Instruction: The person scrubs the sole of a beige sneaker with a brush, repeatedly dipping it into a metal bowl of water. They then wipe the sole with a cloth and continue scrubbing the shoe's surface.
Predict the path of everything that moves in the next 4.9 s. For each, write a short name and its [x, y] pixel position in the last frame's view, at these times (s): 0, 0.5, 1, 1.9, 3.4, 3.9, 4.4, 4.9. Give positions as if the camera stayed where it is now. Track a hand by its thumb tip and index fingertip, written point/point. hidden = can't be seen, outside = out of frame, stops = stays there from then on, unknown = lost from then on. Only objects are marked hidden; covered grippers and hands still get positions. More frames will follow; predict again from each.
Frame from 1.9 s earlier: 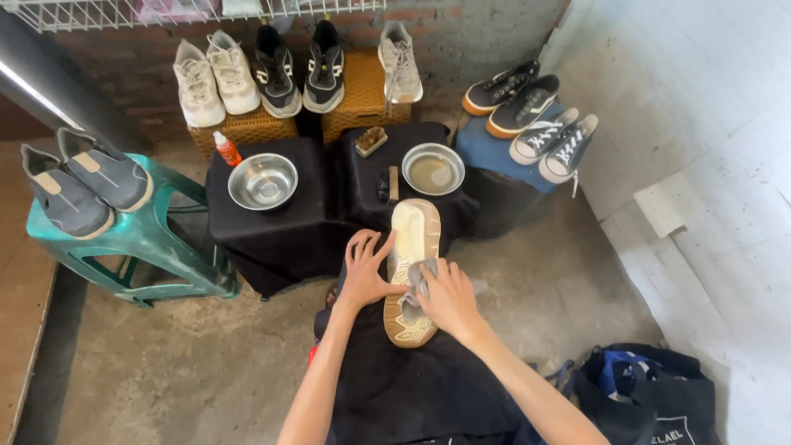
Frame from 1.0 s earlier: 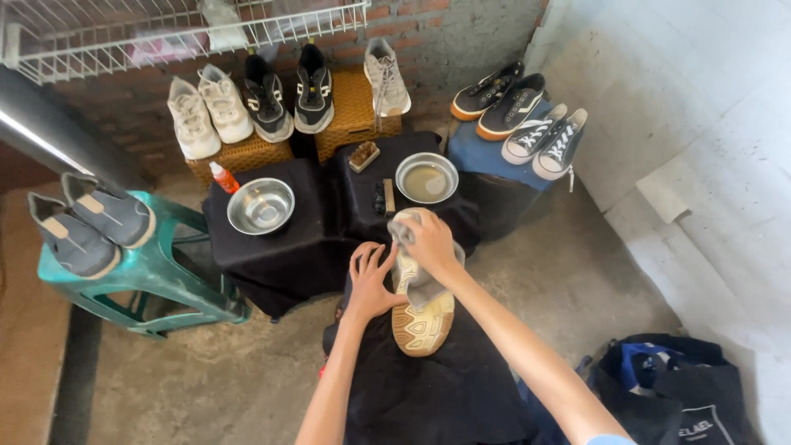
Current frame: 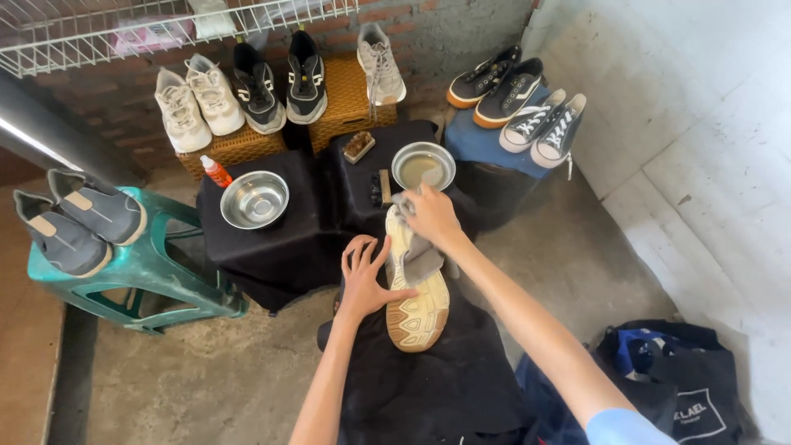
gray cloth: [418, 241] [424, 240] [428, 242] [431, 236] [429, 217] [431, 294] [420, 232] [438, 293]
left hand: [418, 297]/[389, 236] [418, 297]/[389, 237] [420, 299]/[392, 237] [416, 296]/[389, 237] [419, 294]/[391, 237] [413, 266]/[398, 228] [398, 254]/[400, 224] [417, 294]/[424, 268]
right hand: [408, 215]/[403, 198] [404, 208]/[393, 191] [408, 212]/[404, 194] [431, 203]/[420, 185] [412, 196]/[417, 197] [423, 308]/[420, 297] [408, 240]/[406, 222] [429, 292]/[427, 285]

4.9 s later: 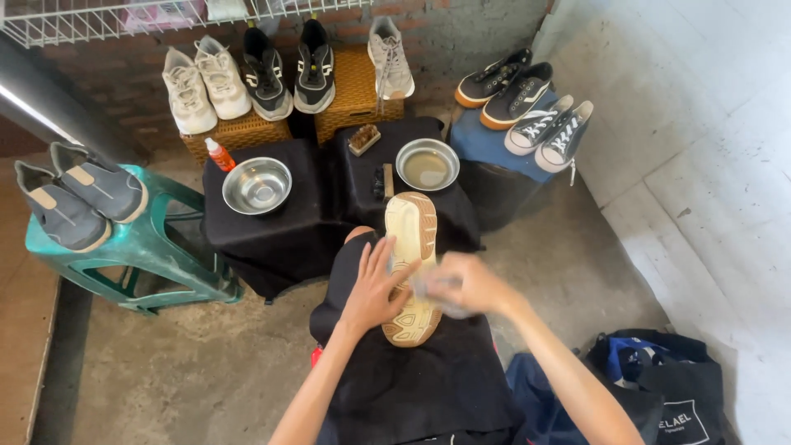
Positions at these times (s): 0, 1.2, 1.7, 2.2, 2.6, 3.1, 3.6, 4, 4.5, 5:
gray cloth: [436, 288] [420, 251] [421, 224] [429, 280] [418, 194] [406, 289] [422, 243] [431, 232] [419, 265] [416, 211]
left hand: [415, 288]/[423, 262] [384, 255]/[382, 237] [406, 272]/[407, 244] [404, 231]/[403, 204] [403, 270]/[409, 252] [400, 235]/[400, 211] [383, 251]/[384, 236] [406, 247]/[413, 229] [388, 229]/[388, 209] [397, 269]/[404, 254]
right hand: [428, 286]/[425, 279] [395, 259]/[390, 251] [412, 215]/[413, 211] [402, 296]/[407, 288] [402, 196]/[409, 183] [396, 305]/[396, 289] [398, 241]/[393, 223] [415, 227]/[415, 218] [402, 286]/[395, 279] [399, 206]/[402, 191]

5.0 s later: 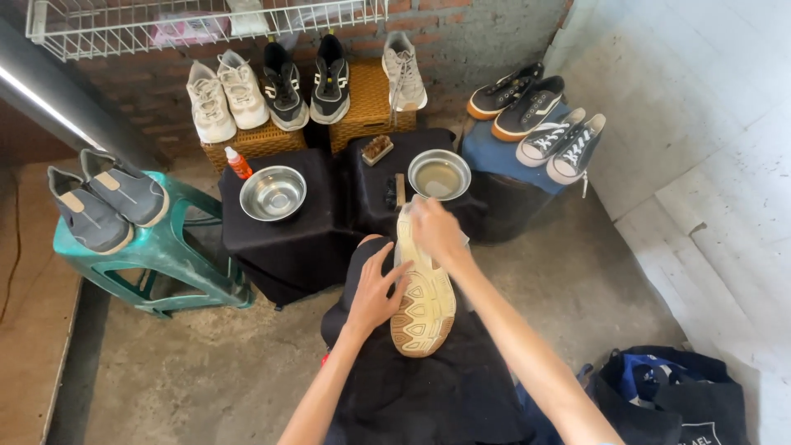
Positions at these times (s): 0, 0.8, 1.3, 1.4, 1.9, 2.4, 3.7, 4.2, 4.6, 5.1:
beige sneaker with tan and brown sole: [421, 281] [420, 280] [418, 280] [421, 280] [417, 284] [420, 280] [414, 278] [416, 277] [413, 272] [411, 263]
gray cloth: [426, 220] [441, 227] [429, 305] [441, 259] [440, 273] [455, 241] [444, 272] [432, 349] [429, 355] [429, 355]
left hand: [407, 277]/[414, 262] [418, 275]/[420, 249] [414, 251]/[417, 227] [419, 258]/[422, 244] [407, 252]/[413, 232] [423, 287]/[431, 269] [410, 243]/[408, 217] [432, 242]/[440, 220] [395, 246]/[438, 234] [380, 261]/[408, 221]
right hand: [410, 215]/[413, 201] [434, 231]/[430, 214] [424, 313]/[416, 310] [437, 259]/[435, 252] [421, 292]/[413, 279] [444, 235]/[444, 229] [425, 292]/[416, 267] [390, 386]/[377, 350] [390, 318]/[433, 267] [403, 276]/[436, 238]

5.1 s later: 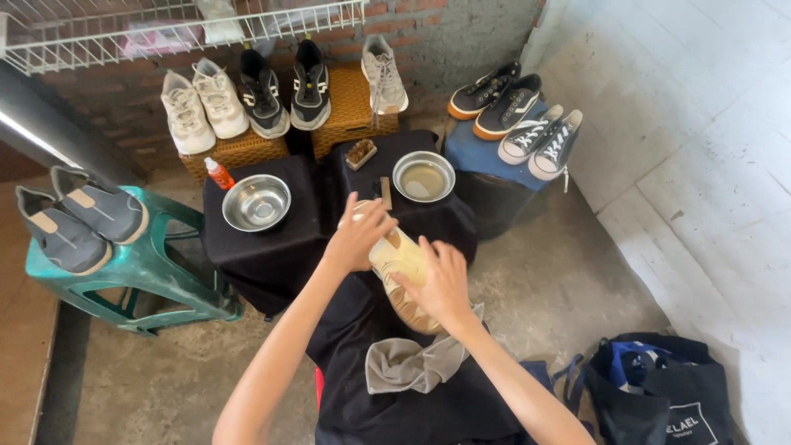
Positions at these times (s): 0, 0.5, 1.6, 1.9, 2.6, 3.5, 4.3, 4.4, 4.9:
beige sneaker with tan and brown sole: [398, 265] [403, 217] [380, 256] [374, 255] [378, 254] [390, 259] stops
wooden brush with black bristles: [382, 192] hidden hidden [381, 189] [391, 162] [423, 162] [428, 176] [435, 169] [408, 255]
left hand: [367, 264]/[393, 223] [392, 264]/[347, 236] [376, 244]/[345, 201] [364, 245]/[333, 206] [371, 244]/[341, 208] [377, 243]/[362, 208] [384, 250]/[365, 205] [387, 253]/[368, 206] [399, 278]/[370, 207]
right hand: [391, 278]/[421, 239] [371, 228]/[444, 190] [422, 190]/[419, 170] [377, 215]/[374, 181] [382, 184]/[392, 145] [409, 167]/[434, 141] [413, 187]/[433, 162] [418, 178]/[440, 153] [408, 287]/[395, 240]

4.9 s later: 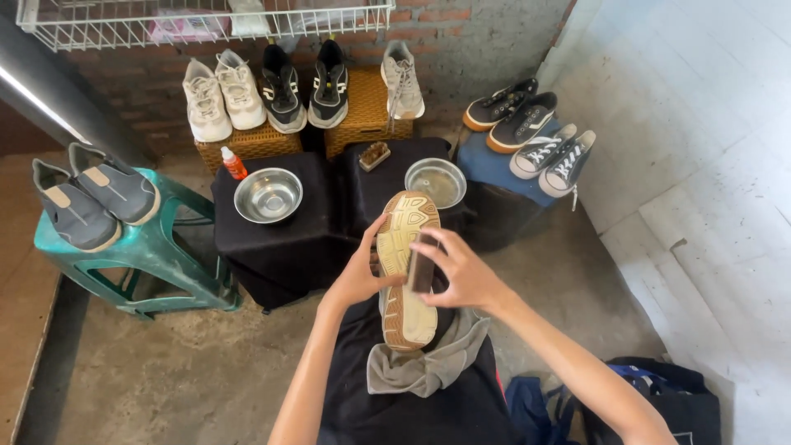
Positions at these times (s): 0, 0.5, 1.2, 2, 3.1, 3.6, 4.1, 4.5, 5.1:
wooden brush with black bristles: [421, 263] [412, 224] [413, 253] [415, 222] [414, 266] [413, 243] [410, 267] [413, 278] [407, 248]
right hand: [419, 295]/[410, 248] [402, 258]/[399, 206] [403, 286]/[396, 234] [404, 250]/[395, 203] [410, 295]/[387, 253] [407, 272]/[390, 225] [410, 294]/[386, 251] [415, 310]/[390, 270] [395, 275]/[383, 226]

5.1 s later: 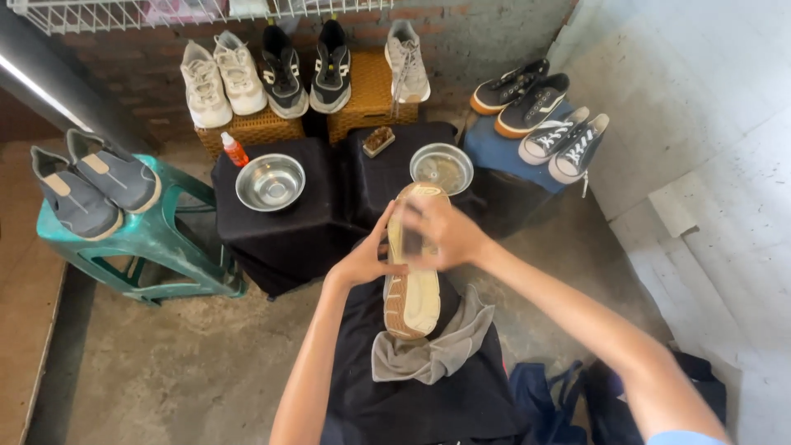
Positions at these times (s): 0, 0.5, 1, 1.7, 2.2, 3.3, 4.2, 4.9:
wooden brush with black bristles: [413, 235] [416, 250] [424, 180] [426, 188] [420, 185] [418, 248] [440, 217] [417, 249]
right hand: [400, 262]/[388, 212] [417, 277]/[389, 238] [411, 201]/[419, 160] [412, 210]/[418, 167] [404, 206]/[415, 162] [412, 277]/[396, 232] [417, 225]/[450, 194] [391, 266]/[417, 231]

